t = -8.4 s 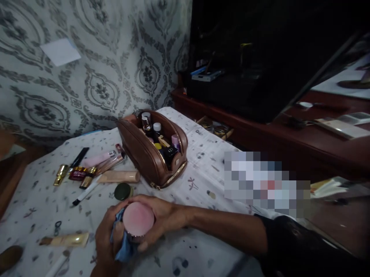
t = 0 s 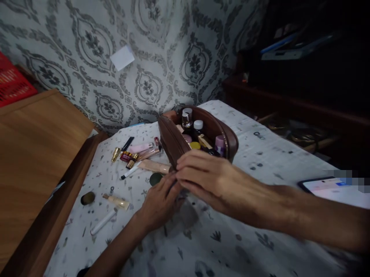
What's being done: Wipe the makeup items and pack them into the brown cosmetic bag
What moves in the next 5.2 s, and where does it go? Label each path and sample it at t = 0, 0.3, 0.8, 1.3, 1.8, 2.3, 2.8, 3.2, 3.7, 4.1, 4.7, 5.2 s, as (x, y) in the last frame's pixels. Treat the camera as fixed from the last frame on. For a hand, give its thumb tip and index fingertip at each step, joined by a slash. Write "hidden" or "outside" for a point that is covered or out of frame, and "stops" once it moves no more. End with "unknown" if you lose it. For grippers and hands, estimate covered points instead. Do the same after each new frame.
blue cloth: (175, 206) (172, 211) (132, 171) (131, 174) (155, 183) (148, 184) (155, 179) (149, 184) (149, 187) (150, 186) (151, 175) (157, 180)
dark green round compact: (156, 179) (156, 179) (156, 179) (156, 179) (162, 189) (163, 190) (164, 192) (162, 193) (162, 197) (162, 195) stops
left hand: (181, 196)/(183, 182) (170, 205)/(173, 202) (129, 174)/(130, 167) (130, 173)/(129, 167) (154, 181)/(156, 173) (161, 180)/(161, 178) (157, 179)/(160, 176) (153, 177)/(160, 181) (156, 179)/(158, 189) (157, 178)/(161, 187) (154, 172)/(158, 169) (155, 177)/(158, 170)
right hand: (181, 179)/(173, 184) (168, 199)/(159, 193) (160, 197)/(154, 185) (163, 198)/(154, 185) (165, 194)/(158, 181) (163, 197)/(158, 175) (160, 201)/(158, 175) (163, 203)/(156, 179) (163, 207)/(155, 181) (163, 209)/(156, 180) (161, 199)/(158, 181) (158, 201)/(154, 182)

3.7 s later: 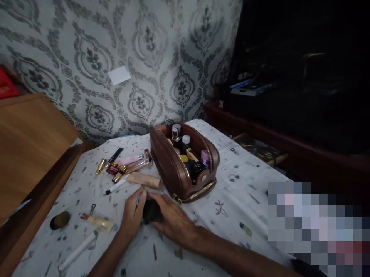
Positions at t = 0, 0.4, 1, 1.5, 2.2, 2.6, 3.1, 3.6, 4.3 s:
blue cloth: (138, 201) (140, 199) (141, 187) (146, 193) (124, 193) (122, 195) (138, 213) (147, 216) (139, 230)
small foundation bottle with gold cap: (119, 175) (119, 175) (119, 175) (119, 175) (120, 169) (123, 168) (153, 201) (157, 200) (149, 210)
left hand: (146, 191)/(147, 202) (148, 191)/(151, 200) (144, 184)/(148, 181) (144, 190)/(148, 182) (119, 174)/(117, 172) (121, 175)/(120, 170) (146, 208)/(149, 197) (152, 191)/(154, 194) (139, 194)/(145, 204)
right hand: (152, 222)/(145, 194) (152, 225)/(146, 192) (150, 214)/(148, 193) (147, 216)/(144, 195) (148, 215)/(146, 197) (147, 216)/(145, 196) (153, 203)/(150, 199) (154, 202)/(154, 200) (149, 211)/(150, 209)

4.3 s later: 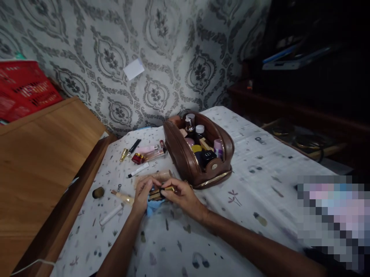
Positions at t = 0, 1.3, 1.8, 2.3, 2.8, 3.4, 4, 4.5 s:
blue cloth: (153, 206) (157, 201) (158, 209) (164, 175) (161, 204) (157, 179) (178, 161) (177, 161)
small foundation bottle with gold cap: (162, 192) (166, 192) (163, 199) (168, 184) (164, 191) (167, 178) (224, 119) (180, 125)
left hand: (153, 178)/(159, 187) (168, 202)/(169, 182) (159, 178)/(158, 189) (162, 173)/(165, 170) (156, 173)/(163, 181) (143, 155)/(158, 165) (182, 166)/(194, 151) (181, 167)/(193, 151)
right hand: (160, 191)/(162, 191) (161, 192)/(164, 192) (158, 202)/(163, 202) (162, 186)/(166, 188) (160, 193)/(159, 184) (174, 183)/(169, 177) (229, 119)/(224, 115) (182, 127)/(178, 127)

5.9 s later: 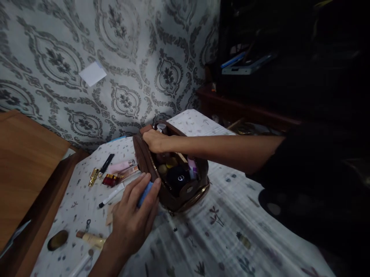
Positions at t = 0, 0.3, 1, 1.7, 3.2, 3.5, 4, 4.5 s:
blue cloth: (145, 193) (153, 216) (121, 183) (117, 187) (141, 231) (141, 235) (123, 206) (112, 223)
dark green round compact: hidden hidden (134, 232) (138, 225) hidden hidden (134, 229) (134, 229)
pink tube with silver cap: (121, 166) (121, 166) (123, 165) (124, 165) (145, 194) (145, 199) (143, 217) (137, 226)
left hand: (153, 196)/(161, 179) (146, 194)/(152, 177) (123, 169)/(126, 163) (120, 170)/(122, 161) (143, 230)/(131, 204) (137, 229)/(137, 212) (128, 186)/(130, 183) (117, 185)/(123, 187)
right hand: (153, 149)/(148, 146) (148, 145)/(149, 150) (145, 221)/(133, 213) (143, 229)/(135, 230) (145, 217)/(141, 203) (142, 222)/(140, 206) (136, 242)/(142, 231) (133, 256)/(140, 239)

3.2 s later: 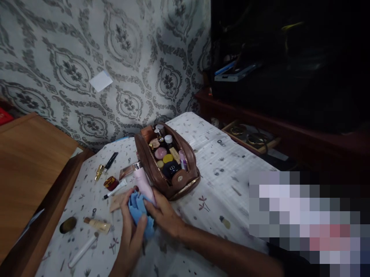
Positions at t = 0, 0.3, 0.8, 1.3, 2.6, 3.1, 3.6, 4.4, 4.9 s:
blue cloth: (139, 212) (139, 215) (126, 192) (117, 202) hidden (135, 195) (130, 204) (133, 204) (124, 216)
pink tube with silver cap: (144, 185) (144, 188) (142, 203) (136, 208) (132, 199) (140, 188) (138, 196) (140, 192) (138, 212)
left hand: (141, 210)/(132, 191) (136, 210)/(137, 197) (130, 175)/(131, 174) (121, 173)/(126, 176) unknown
right hand: (143, 202)/(141, 191) (140, 204)/(140, 194) (135, 219)/(140, 213) (132, 226)/(139, 218) (137, 215)/(133, 200) (139, 200)/(135, 196) (140, 213)/(140, 213) (138, 210)/(143, 213) (136, 206)/(137, 221)

